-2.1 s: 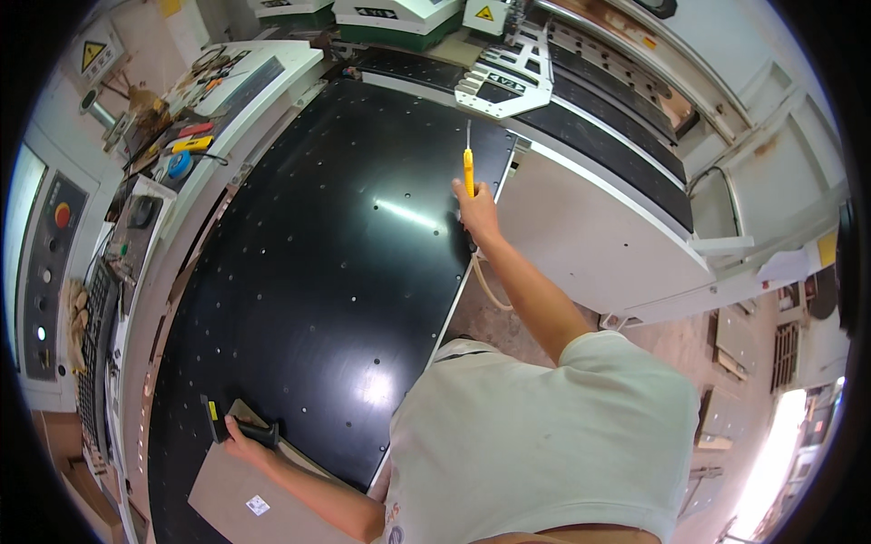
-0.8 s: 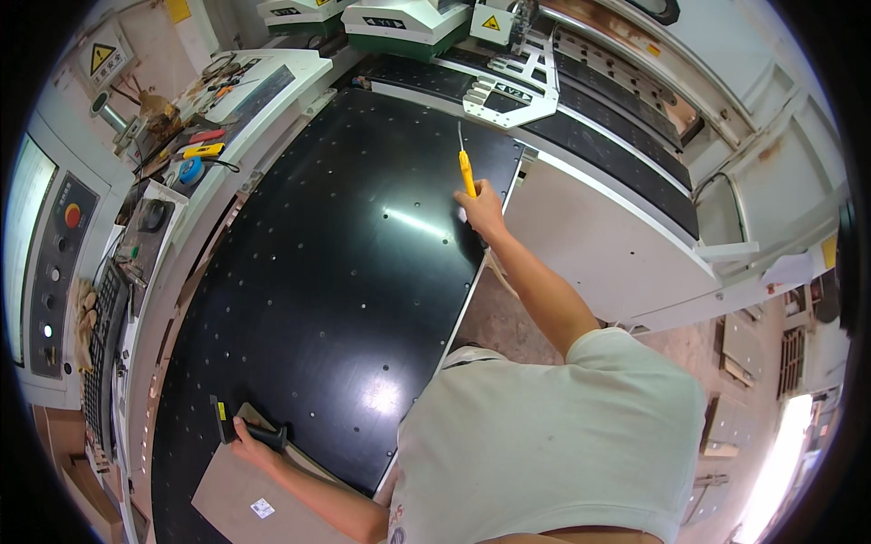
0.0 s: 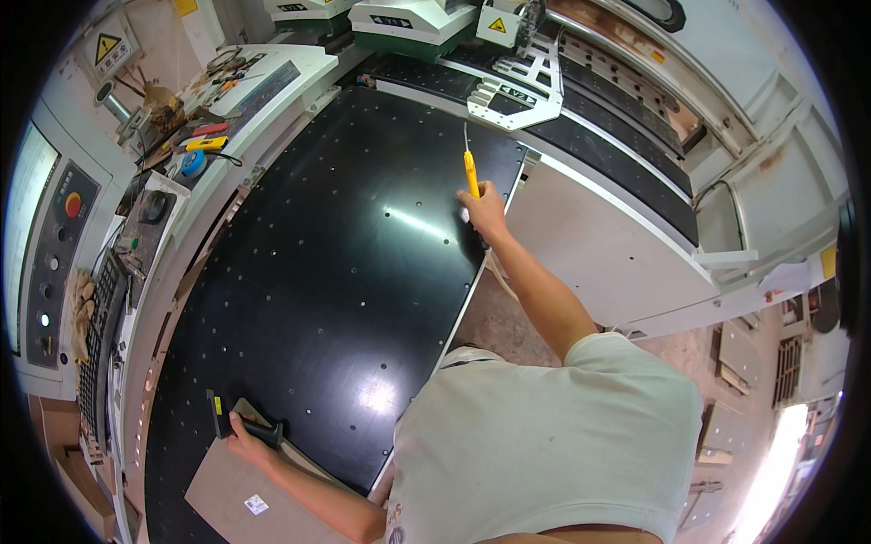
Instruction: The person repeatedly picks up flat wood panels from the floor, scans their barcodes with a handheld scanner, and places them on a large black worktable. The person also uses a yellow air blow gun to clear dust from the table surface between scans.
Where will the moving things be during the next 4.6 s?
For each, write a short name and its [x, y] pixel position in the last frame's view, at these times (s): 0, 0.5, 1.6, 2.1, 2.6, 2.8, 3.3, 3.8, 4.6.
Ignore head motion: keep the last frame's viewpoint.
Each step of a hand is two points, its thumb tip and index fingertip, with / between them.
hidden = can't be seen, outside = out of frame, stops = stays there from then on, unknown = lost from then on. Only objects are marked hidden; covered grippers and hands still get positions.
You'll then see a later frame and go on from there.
black handheld barcode scanner: [238, 420] [238, 421] [238, 421] [229, 428] [227, 430] [224, 429] [255, 505] [370, 540] [348, 461]
yellow air blow gun: [471, 174] [473, 174] [485, 168] [479, 169] [473, 170] [482, 167] [486, 222] [488, 278] [488, 278]
plain wood panel with label: [264, 491] [264, 490] [265, 488] [268, 491] [274, 494] [278, 490] [267, 477] [266, 492] [251, 456]
grooved wood panel with label: hidden hidden hidden hidden [414, 99] [414, 99] [414, 99] [322, 192] [317, 294]
left hand: [230, 412]/[241, 416] [230, 412]/[241, 415] [228, 413]/[238, 416] [219, 418]/[223, 417] [215, 419]/[223, 420] [212, 418]/[221, 419] [244, 502]/[253, 498] [356, 541]/[362, 535] [339, 463]/[347, 456]
right hand: [461, 191]/[475, 190] [464, 184]/[476, 191] [477, 172]/[481, 190] [472, 171]/[479, 192] [466, 174]/[473, 194] [476, 172]/[480, 190] [495, 239]/[492, 240] [317, 201]/[307, 176] [292, 391]/[288, 384]

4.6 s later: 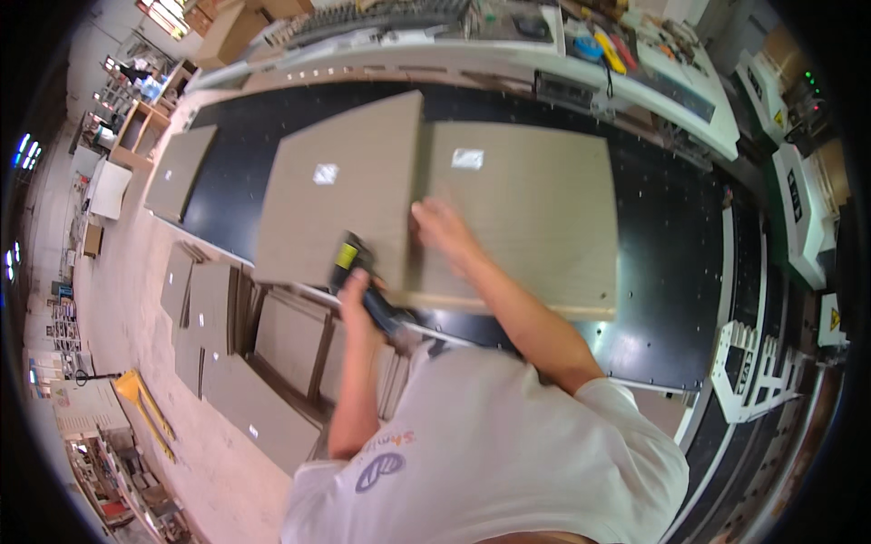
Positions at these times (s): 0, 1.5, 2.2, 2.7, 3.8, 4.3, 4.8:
black handheld barcode scanner: [362, 279] [303, 257] [329, 263] [351, 358] [296, 440] outside outside
plain wood panel with label: [343, 197] [699, 221] [706, 231] [692, 218] [613, 308] hidden hidden
grooved wood panel with label: [517, 215] [334, 229] [367, 224] [385, 241] [354, 333] [330, 459] [362, 535]
left hand: [358, 271]/[366, 277] [303, 243]/[308, 249] [332, 253]/[335, 259] [359, 360]/[364, 356] [300, 443]/[302, 432] outside/[365, 543] outside
right hand: [418, 214]/[422, 207] [658, 236]/[667, 234] [675, 244]/[679, 239] [677, 244]/[684, 241] [433, 368]/[446, 350] [358, 449]/[360, 433] [324, 520]/[327, 506]

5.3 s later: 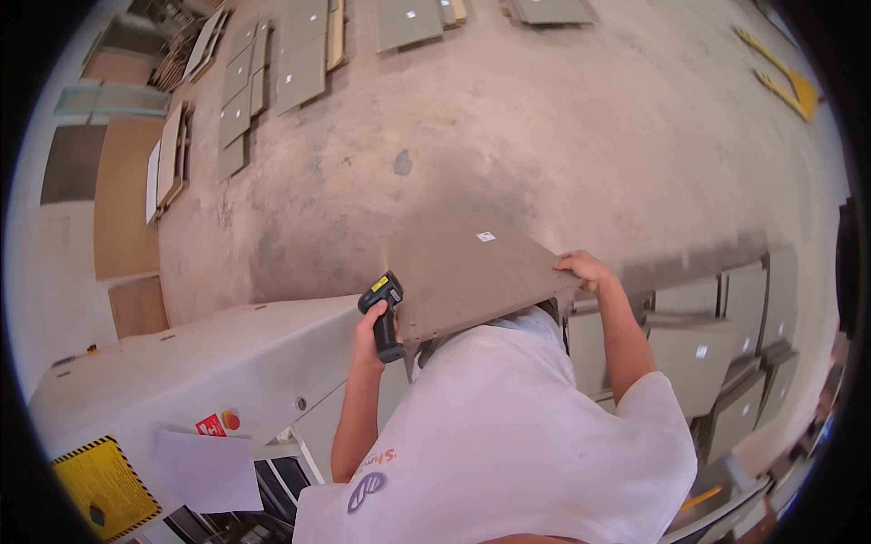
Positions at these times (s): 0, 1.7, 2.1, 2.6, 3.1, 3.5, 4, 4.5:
black handheld barcode scanner: [382, 307] [302, 62] [305, 48] [304, 94] [380, 32] [481, 102] [600, 249] [638, 326]
grooved wood panel with label: [472, 269] outside [411, 15] [411, 15] [411, 15] [411, 15] hidden hidden
plain wood panel with label: [685, 362] [685, 362] [685, 362] [685, 362] [685, 362] [685, 362] [685, 362] [667, 370]
left hand: [382, 300]/[393, 312] [303, 57]/[306, 65] [309, 42]/[311, 52] [311, 87]/[307, 96] [383, 34]/[382, 35] [475, 107]/[474, 97] [595, 255]/[593, 243] [634, 329]/[629, 321]
right hand: [554, 261]/[551, 265] outside [380, 22]/[385, 21] [440, 55]/[445, 60] [431, 169]/[431, 173] [441, 264]/[440, 260] [384, 254]/[383, 254] [510, 345]/[508, 348]

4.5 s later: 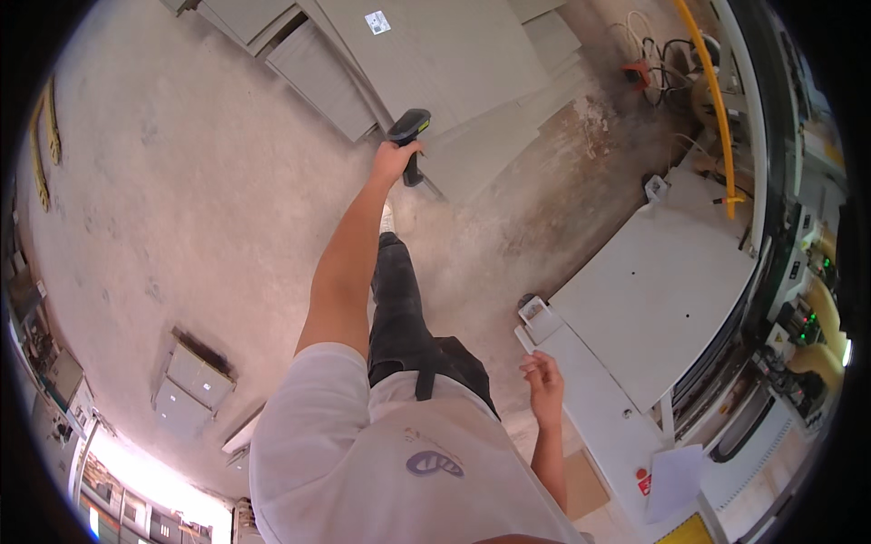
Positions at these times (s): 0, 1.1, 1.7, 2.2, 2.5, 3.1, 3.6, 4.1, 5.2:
black handheld barcode scanner: [410, 137] [487, 323] [704, 125] [720, 94] [741, 87] [769, 60] [764, 53] [739, 39] [733, 36]
plain wood panel with label: [435, 48] [598, 219] [768, 186] [772, 157] [781, 118] [772, 93] [775, 94] [736, 26] [737, 21]
left hand: [419, 146]/[412, 152] [499, 317]/[491, 318] [708, 141]/[699, 127] [729, 100]/[717, 99] [745, 97]/[739, 91] [772, 69]/[763, 60] [767, 61]/[758, 53] [743, 44]/[735, 44] [738, 41]/[728, 41]
right hand: [530, 367]/[532, 355] [592, 170]/[592, 180] [719, 243]/[704, 248] [729, 194]/[717, 192] [732, 114]/[724, 111] [749, 131]/[754, 123] [748, 132]/[754, 128] [714, 171]/[711, 172] [768, 203]/[756, 198]

